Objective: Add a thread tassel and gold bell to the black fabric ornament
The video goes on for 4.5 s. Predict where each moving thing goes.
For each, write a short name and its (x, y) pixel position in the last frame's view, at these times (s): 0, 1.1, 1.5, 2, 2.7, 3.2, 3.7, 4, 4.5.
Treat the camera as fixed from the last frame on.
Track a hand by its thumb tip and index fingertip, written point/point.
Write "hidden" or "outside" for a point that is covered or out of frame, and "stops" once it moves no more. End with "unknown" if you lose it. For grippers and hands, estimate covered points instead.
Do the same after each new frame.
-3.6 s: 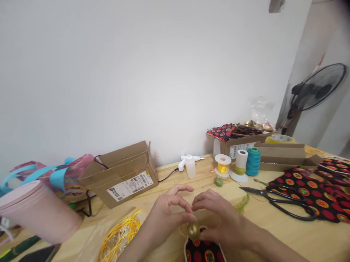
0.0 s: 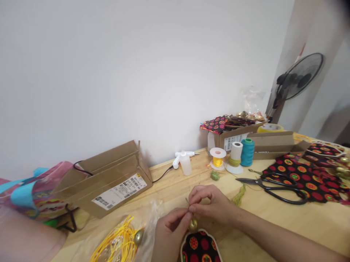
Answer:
large gold bell: (193, 225) (191, 225) (188, 222) (191, 224) (186, 225) (189, 230) (193, 237) (193, 239) (189, 227)
short olive green thread: (188, 202) (188, 203) (188, 208) (188, 207) (183, 206) (185, 212) (186, 213) (186, 212) (185, 209)
left hand: (193, 214)/(197, 211) (192, 213)/(195, 210) (188, 211)/(190, 210) (187, 214)/(192, 217) (179, 208)/(181, 212) (182, 208)/(186, 214) (189, 212)/(193, 217) (188, 213)/(190, 220) (185, 212)/(188, 218)
right hand: (190, 209)/(188, 211) (188, 210)/(187, 211) (189, 207)/(189, 211) (188, 209)/(190, 215) (188, 208)/(191, 213) (188, 207)/(188, 209) (189, 216)/(187, 214) (189, 223)/(187, 222) (188, 212)/(190, 213)

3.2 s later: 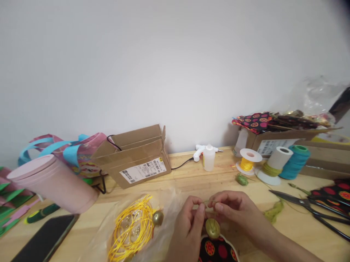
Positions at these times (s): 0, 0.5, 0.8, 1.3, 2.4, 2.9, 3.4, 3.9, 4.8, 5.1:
large gold bell: (213, 229) (217, 237) (218, 240) (213, 226) (215, 224) (215, 225) (214, 228) (214, 228) (214, 224) hidden
small gold bell charm: hidden hidden hidden hidden hidden hidden (130, 228) (95, 202) (206, 210) (207, 212)
left hand: (206, 203)/(208, 210) (214, 209)/(215, 215) (212, 209)/(213, 218) (210, 208)/(212, 216) (151, 215)/(157, 219) (134, 232)/(137, 237) (131, 225)/(130, 228) (91, 203)/(94, 199) (206, 213)/(204, 208) (206, 215)/(206, 213)
right hand: (215, 205)/(214, 206) (215, 214)/(213, 212) (215, 222)/(214, 220) (213, 210)/(215, 211) (210, 215)/(217, 229) (211, 216)/(216, 225) (211, 216)/(216, 226) (212, 216)/(217, 225) (209, 214)/(212, 221) (208, 215)/(211, 221)

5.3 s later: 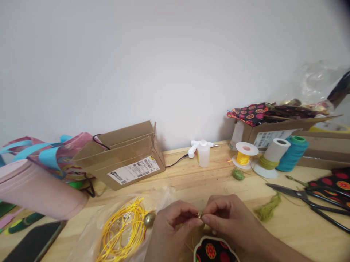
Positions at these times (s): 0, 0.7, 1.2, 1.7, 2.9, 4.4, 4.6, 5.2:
large gold bell: hidden hidden (208, 229) hidden (208, 230) (201, 225) stops
small gold bell charm: (200, 215) (201, 218) (202, 220) hidden (203, 224) (197, 232) (199, 237) (198, 243)
left hand: (200, 219)/(199, 216) (200, 220)/(205, 219) (204, 225)/(205, 224) (200, 223)/(204, 222) (202, 215)/(201, 220) (197, 210)/(197, 220) (198, 213)/(198, 222) (198, 222)/(202, 227)
right hand: (201, 218)/(204, 224) (203, 218)/(204, 222) (203, 221)/(203, 225) (202, 220)/(202, 224) (202, 218)/(204, 225) (205, 228)/(204, 226) (203, 232)/(203, 239) (209, 237)/(202, 240)

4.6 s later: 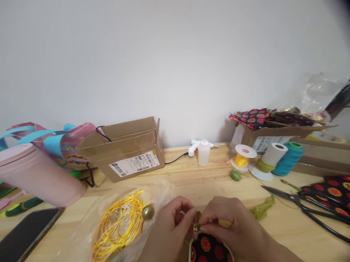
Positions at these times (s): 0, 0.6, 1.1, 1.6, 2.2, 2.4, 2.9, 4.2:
small gold bell charm: (196, 229) (194, 235) (198, 237) (200, 236) (201, 236) (200, 237) (200, 233) (199, 225)
left hand: (196, 207)/(195, 216) (195, 216)/(198, 222) (195, 220)/(199, 223) (196, 219)/(201, 224) (196, 220)/(201, 224) (196, 221)/(202, 224) (195, 219)/(202, 223) (200, 222)/(199, 216)
right hand: (200, 225)/(200, 231) (206, 230)/(199, 232) (211, 240)/(201, 236) (213, 241)/(203, 235) (214, 240)/(203, 234) (214, 241)/(202, 234) (212, 240)/(202, 231) (198, 220)/(201, 219)

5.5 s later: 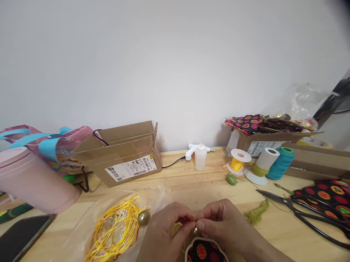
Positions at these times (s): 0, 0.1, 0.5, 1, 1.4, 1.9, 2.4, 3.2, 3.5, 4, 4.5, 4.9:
large gold bell: hidden hidden hidden hidden hidden hidden (196, 238) (197, 228) hidden hidden hidden hidden
small gold bell charm: (196, 230) (195, 230) (196, 222) (194, 230) (193, 242) (194, 238) (191, 234) (194, 227) (192, 230) (192, 230) (191, 227) (191, 230)
short olive green thread: hidden (195, 217) (196, 214) (194, 220) (192, 228) (192, 227) (192, 228) (193, 217) stops
left hand: (190, 221)/(195, 222) (190, 221)/(192, 216) (197, 222)/(196, 220) (198, 233)/(195, 231) (197, 240)/(192, 236) (198, 234)/(194, 238) (193, 231)/(192, 230) (194, 219)/(193, 216) (195, 223)/(190, 222) (190, 229)/(192, 227) (188, 224)/(190, 223) (188, 228)/(193, 223)
right hand: (196, 229)/(196, 225) (194, 231)/(196, 227) (195, 216)/(199, 221) (195, 225)/(196, 228) (195, 231)/(195, 233) (194, 230)/(194, 233) (198, 231)/(195, 235) (199, 223)/(196, 224) (199, 231)/(194, 234) (195, 226)/(187, 223) (194, 238)/(194, 228) (197, 222)/(194, 228)

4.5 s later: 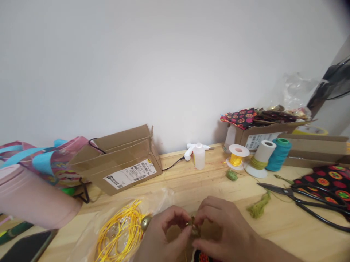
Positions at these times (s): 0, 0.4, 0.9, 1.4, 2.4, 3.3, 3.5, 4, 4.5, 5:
left hand: (191, 226)/(193, 225) (191, 230)/(195, 224) (194, 232)/(196, 226) (188, 228)/(195, 227) (193, 228)/(193, 223) (197, 237)/(203, 224) (195, 235)/(201, 225) (195, 232)/(199, 227) (190, 230)/(195, 227) (197, 229)/(193, 228)
right hand: (198, 239)/(197, 229) (199, 222)/(197, 229) (194, 223)/(193, 229) (190, 222)/(189, 223) (197, 225)/(195, 232) (198, 226)/(198, 235) (199, 227)/(196, 233) (199, 227)/(193, 230) (198, 221)/(197, 230) (195, 223)/(196, 230)

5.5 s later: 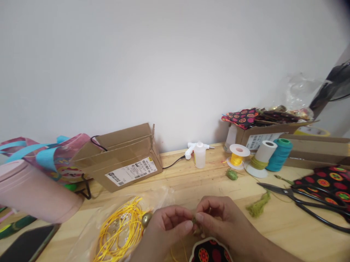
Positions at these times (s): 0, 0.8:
left hand: (197, 223)/(196, 219) (191, 212)/(192, 217)

